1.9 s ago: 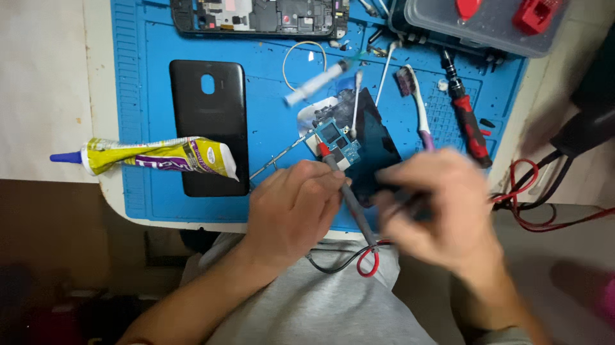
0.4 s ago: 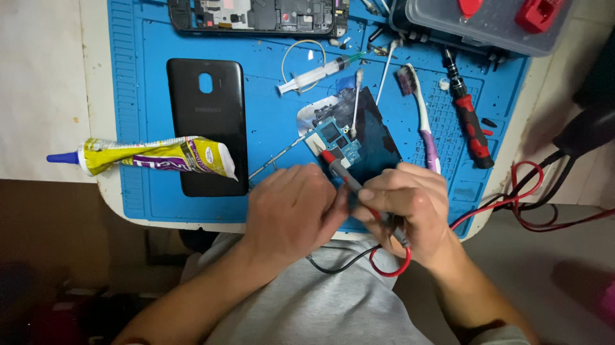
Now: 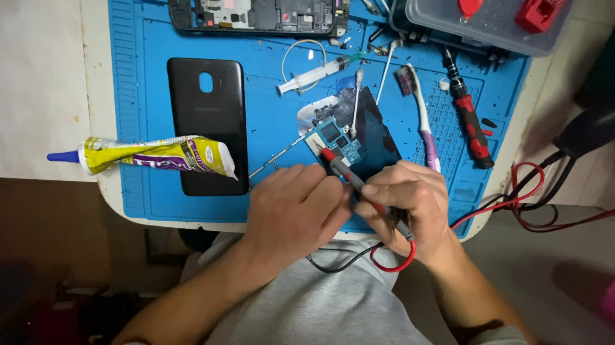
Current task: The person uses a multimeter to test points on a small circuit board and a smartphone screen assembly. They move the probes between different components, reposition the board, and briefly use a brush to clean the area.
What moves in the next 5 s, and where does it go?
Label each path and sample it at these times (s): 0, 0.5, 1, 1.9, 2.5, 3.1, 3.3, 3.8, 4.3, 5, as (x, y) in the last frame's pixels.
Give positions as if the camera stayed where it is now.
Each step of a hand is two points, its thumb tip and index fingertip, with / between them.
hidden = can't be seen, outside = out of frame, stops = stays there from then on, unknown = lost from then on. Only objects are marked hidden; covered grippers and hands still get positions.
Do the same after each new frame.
red-tipped multimeter probe: (360, 187) (367, 183) (366, 183) (368, 183) (368, 179) (366, 179) (366, 174) (363, 175) (362, 175) (354, 191)
left hand: (345, 187)/(336, 198) (351, 185)/(337, 195) (351, 184)/(335, 198) (350, 182)/(337, 199) (352, 186)/(336, 196) (350, 185)/(335, 199) (350, 184)/(334, 201) (349, 184)/(334, 200) (351, 187)/(344, 186) (343, 181)/(345, 169)
right hand: (357, 202)/(364, 192) (368, 197)/(376, 186) (366, 193)/(376, 184) (373, 198)/(381, 187) (370, 193)/(382, 184) (369, 190)/(376, 183) (368, 189)/(378, 179) (363, 188)/(371, 179) (361, 185)/(369, 179) (353, 217)/(367, 182)

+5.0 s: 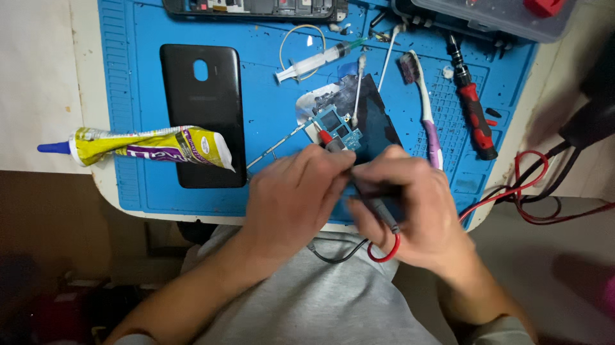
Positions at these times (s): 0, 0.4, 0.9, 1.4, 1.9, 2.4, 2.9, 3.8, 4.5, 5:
metal tweezers: hidden (375, 126) (359, 82) (345, 106) (342, 113) (342, 113) (343, 116) (344, 112) hidden hidden
right hand: (356, 209)/(371, 173) (385, 129)/(377, 112) (371, 96)/(372, 77) (358, 103)/(365, 103) (354, 106)/(365, 109) (354, 108)/(365, 114) (354, 108)/(364, 111) (357, 106)/(365, 109) (323, 121)/(311, 107) (320, 119)/(317, 111)

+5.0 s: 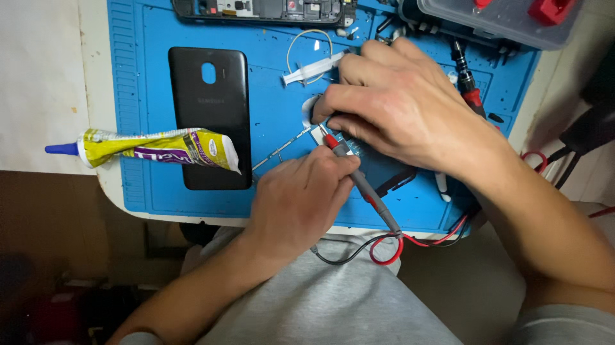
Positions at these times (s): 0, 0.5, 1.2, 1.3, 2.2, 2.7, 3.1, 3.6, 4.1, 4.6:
red-tipped multimeter probe: (361, 183) (362, 184) (356, 187) (356, 188) (352, 201) (346, 195) (343, 190) stops
left hand: (349, 171)/(347, 163) (350, 169)/(351, 168) (349, 166)/(346, 167) (344, 165)/(347, 166) (351, 195)/(354, 187) (342, 176)/(345, 171) (334, 169)/(340, 165) (334, 169)/(338, 166) (336, 169)/(338, 166) (338, 170)/(329, 173)
right hand: (326, 121)/(323, 113) (328, 119)/(322, 112) (329, 119)/(321, 113) (329, 119)/(321, 113) (330, 119)/(323, 114) (330, 121)/(328, 107) (330, 119)/(325, 111) (330, 119)/(322, 113) (330, 119)/(322, 115) (353, 167)/(332, 148)

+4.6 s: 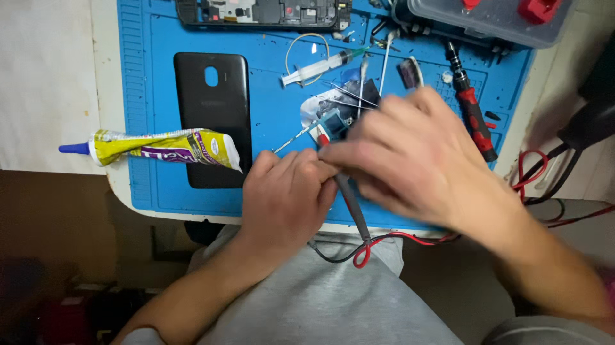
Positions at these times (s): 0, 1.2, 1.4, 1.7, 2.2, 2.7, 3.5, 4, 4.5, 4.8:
red-tipped multimeter probe: (343, 185) (369, 173) (369, 172) (369, 171) (368, 171) (369, 171) (381, 175) (375, 173) stops
black-tipped multimeter probe: hidden (301, 200) (301, 197) (296, 198) (305, 219) (303, 216) stops
left hand: (335, 168)/(327, 171) (300, 214)/(319, 198) (298, 216)/(316, 199) (296, 216)/(307, 208) (314, 226)/(318, 222) (313, 220)/(314, 218) stops
right hand: (349, 164)/(328, 146) (369, 204)/(352, 182) (369, 201)/(352, 179) (370, 200)/(352, 181) (368, 199)/(352, 182) (370, 199)/(354, 182) (383, 205)/(363, 184) (377, 202)/(359, 182) stops

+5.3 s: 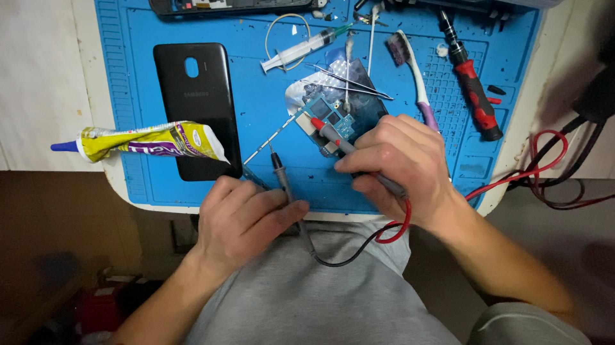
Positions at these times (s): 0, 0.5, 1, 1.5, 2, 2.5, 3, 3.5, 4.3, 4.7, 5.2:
red-tipped multimeter probe: (356, 154) (361, 159) (368, 159) (382, 150) (371, 148) (348, 141) (368, 133) (399, 178) (362, 180) (376, 165) (363, 185)
black-tipped multimeter probe: (291, 200) (291, 195) (293, 203) (317, 188) (337, 154) (335, 150) (345, 150) (299, 160) (307, 168) (258, 175) (273, 205)
left hand: (301, 206)/(301, 203) (299, 210)/(305, 201) (302, 213)/(306, 212) (316, 219)/(328, 200) (323, 197)/(342, 162) (334, 173)/(314, 142) (341, 162)/(321, 153) (305, 171)/(291, 154) (309, 175)/(302, 148) (258, 185)/(235, 168) (291, 200)/(288, 185)
right hand: (355, 182)/(341, 166) (362, 185)/(343, 166) (369, 187)/(348, 167) (366, 204)/(376, 159) (355, 213)/(365, 149) (353, 199)/(344, 164) (373, 245)/(349, 159) (375, 246)/(372, 208) (365, 207)/(350, 203) (355, 194)/(361, 173) (373, 212)/(345, 199)

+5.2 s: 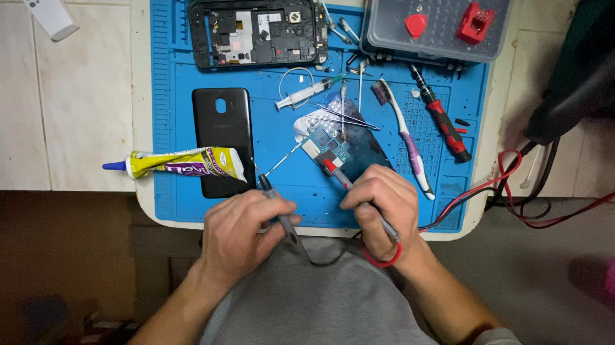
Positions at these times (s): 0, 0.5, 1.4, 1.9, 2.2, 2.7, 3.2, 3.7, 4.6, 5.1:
red-tipped multimeter probe: (357, 194) (352, 192) (350, 190) (351, 190) (350, 189) (351, 180) (346, 182) stops
black-tipped multimeter probe: (283, 215) (296, 218) stops
left hand: (297, 212)/(296, 197) (307, 218)/(308, 206) (307, 212)/(304, 200) stops
right hand: (365, 211)/(343, 208) (353, 196)/(339, 206) (352, 194)/(338, 206) (350, 192)/(338, 204) (352, 193)/(337, 204) (345, 178)/(343, 171) (341, 179)/(338, 175) (338, 178)/(336, 174) stops

